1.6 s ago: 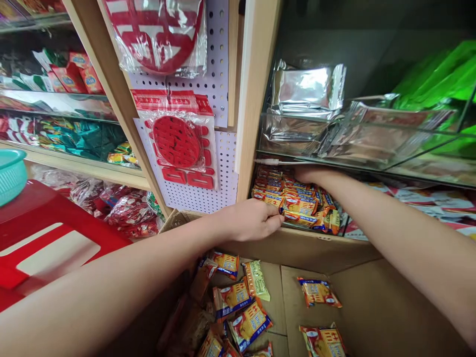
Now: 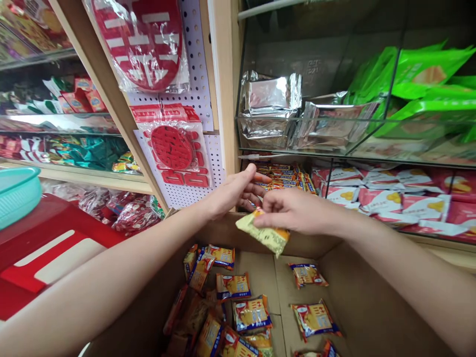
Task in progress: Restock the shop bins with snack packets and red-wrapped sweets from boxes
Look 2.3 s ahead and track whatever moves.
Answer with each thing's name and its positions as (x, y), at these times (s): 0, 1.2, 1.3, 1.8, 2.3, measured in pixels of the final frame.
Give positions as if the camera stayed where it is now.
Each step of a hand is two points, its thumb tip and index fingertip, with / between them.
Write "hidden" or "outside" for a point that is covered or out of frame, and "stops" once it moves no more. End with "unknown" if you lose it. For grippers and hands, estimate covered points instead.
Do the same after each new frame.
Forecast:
orange and blue cracker packet: (263, 233) (271, 195) (269, 189) (263, 182) (255, 185)
left hand: (257, 166)/(272, 182) (275, 171)/(274, 165) (274, 176)/(268, 162) (260, 171)/(251, 164) (241, 160)/(245, 167)
right hand: (254, 224)/(269, 222) (284, 191)/(272, 188) (280, 188)/(270, 174) (276, 182)/(268, 181) (272, 180)/(260, 183)

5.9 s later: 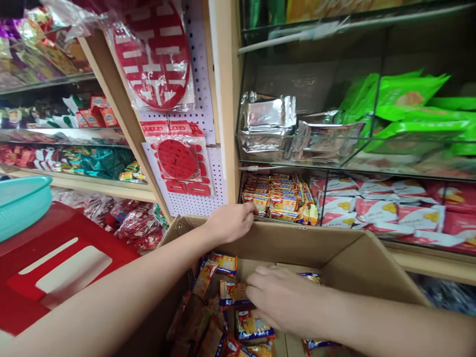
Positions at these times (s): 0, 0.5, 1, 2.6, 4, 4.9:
orange and blue cracker packet: (254, 324) (259, 337) (270, 220) hidden hidden hidden
left hand: (252, 215)/(254, 216) (250, 217)/(253, 216) (261, 207)/(261, 221) (251, 213)/(253, 215) (252, 215)/(253, 219) (259, 218)/(257, 222)
right hand: (259, 312)/(256, 302) outside/(259, 322) (277, 215)/(277, 199) (263, 168)/(264, 165) (260, 184)/(263, 180) outside

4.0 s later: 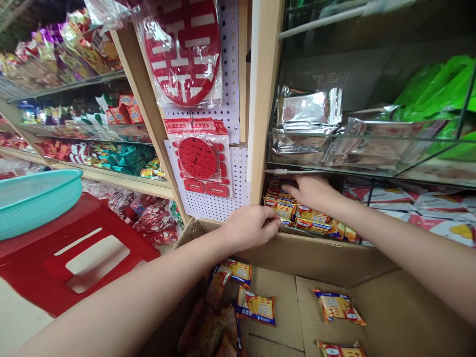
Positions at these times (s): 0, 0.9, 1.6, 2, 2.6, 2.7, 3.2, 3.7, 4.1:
orange and blue cracker packet: hidden hidden (321, 225) (327, 223) (322, 197) (314, 185) (283, 178) stops
left hand: (280, 223)/(278, 227) (289, 227)/(284, 230) (317, 230)/(302, 205) (317, 237)/(307, 201) (289, 221)/(293, 196) (289, 224)/(295, 214) (288, 228)/(293, 228) (292, 230)/(297, 231) (292, 229)/(296, 231)
right hand: (285, 187)/(288, 183) outside (332, 214)/(317, 208) (338, 204)/(321, 200) (326, 197)/(328, 191) (314, 188)/(316, 181) (285, 178)/(287, 174) (286, 180)/(290, 175) (284, 182)/(291, 175)

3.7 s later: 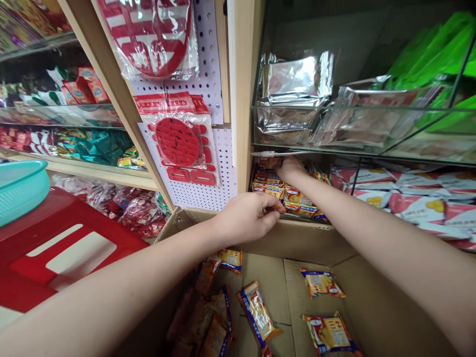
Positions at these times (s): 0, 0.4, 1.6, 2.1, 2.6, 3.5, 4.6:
orange and blue cracker packet: (258, 312) (258, 312) (258, 312) (258, 312) (258, 312) hidden (284, 211)
left hand: (277, 215)/(283, 216) (278, 214)/(283, 216) (277, 213)/(282, 215) (278, 213)/(282, 214) (279, 212)/(281, 213) (279, 216)/(283, 216) (288, 193)/(279, 186)
right hand: (273, 166)/(278, 160) (272, 167)/(278, 161) (265, 161)/(270, 159) (264, 165)/(264, 162) (261, 162)/(263, 159) (253, 356)/(241, 297) (293, 185)/(295, 197)

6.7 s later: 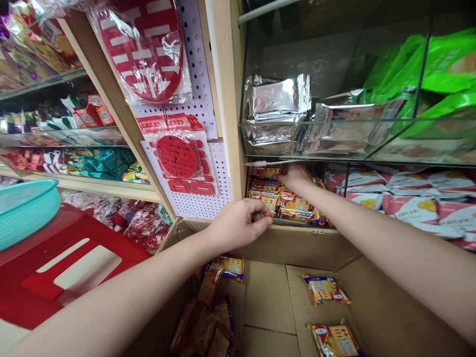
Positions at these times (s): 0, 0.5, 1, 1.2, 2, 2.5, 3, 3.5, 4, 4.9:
orange and blue cracker packet: (231, 267) (231, 267) (231, 267) (231, 267) (236, 285) (257, 260) (277, 193) (271, 202) (274, 171) (267, 176)
left hand: (271, 220)/(267, 224) (271, 221)/(268, 225) (269, 218)/(268, 223) (271, 218)/(271, 222) (272, 224)/(270, 226) (264, 195)/(270, 206) (274, 196)/(265, 186) (275, 202)/(263, 192) (269, 213)/(270, 207) (271, 221)/(272, 221)
right hand: (274, 175)/(279, 170) (276, 171)/(282, 169) (276, 219)/(279, 220) (245, 298)/(245, 283) (238, 303)/(238, 281) (265, 259)/(256, 242) (298, 174)/(297, 182) (279, 209)/(278, 199) (274, 174)/(279, 169) (278, 169)/(282, 168)

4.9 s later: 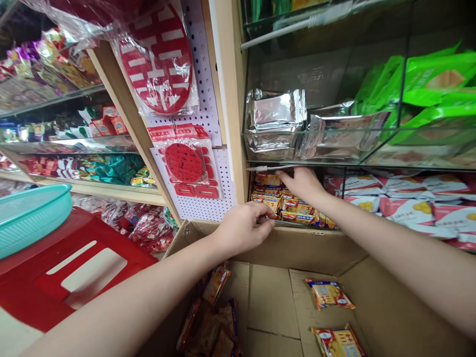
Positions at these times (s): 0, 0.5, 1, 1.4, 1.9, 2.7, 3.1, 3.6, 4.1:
orange and blue cracker packet: hidden hidden hidden (284, 210) (281, 206) (275, 211) (277, 239) (291, 222) (268, 182)
left hand: (272, 222)/(273, 222) (273, 222)/(274, 223) (276, 227)/(276, 226) (274, 199)/(273, 203) (275, 209)/(267, 200) (280, 212)/(267, 180) (284, 233)/(281, 190) (286, 235)/(279, 190) (268, 224)/(277, 221)
right hand: (278, 173)/(283, 172) outside outside (291, 216)/(294, 208) (301, 202)/(301, 203) (290, 237)/(287, 233) (291, 220)/(285, 216) (297, 213)/(292, 212) (271, 186)/(277, 183)

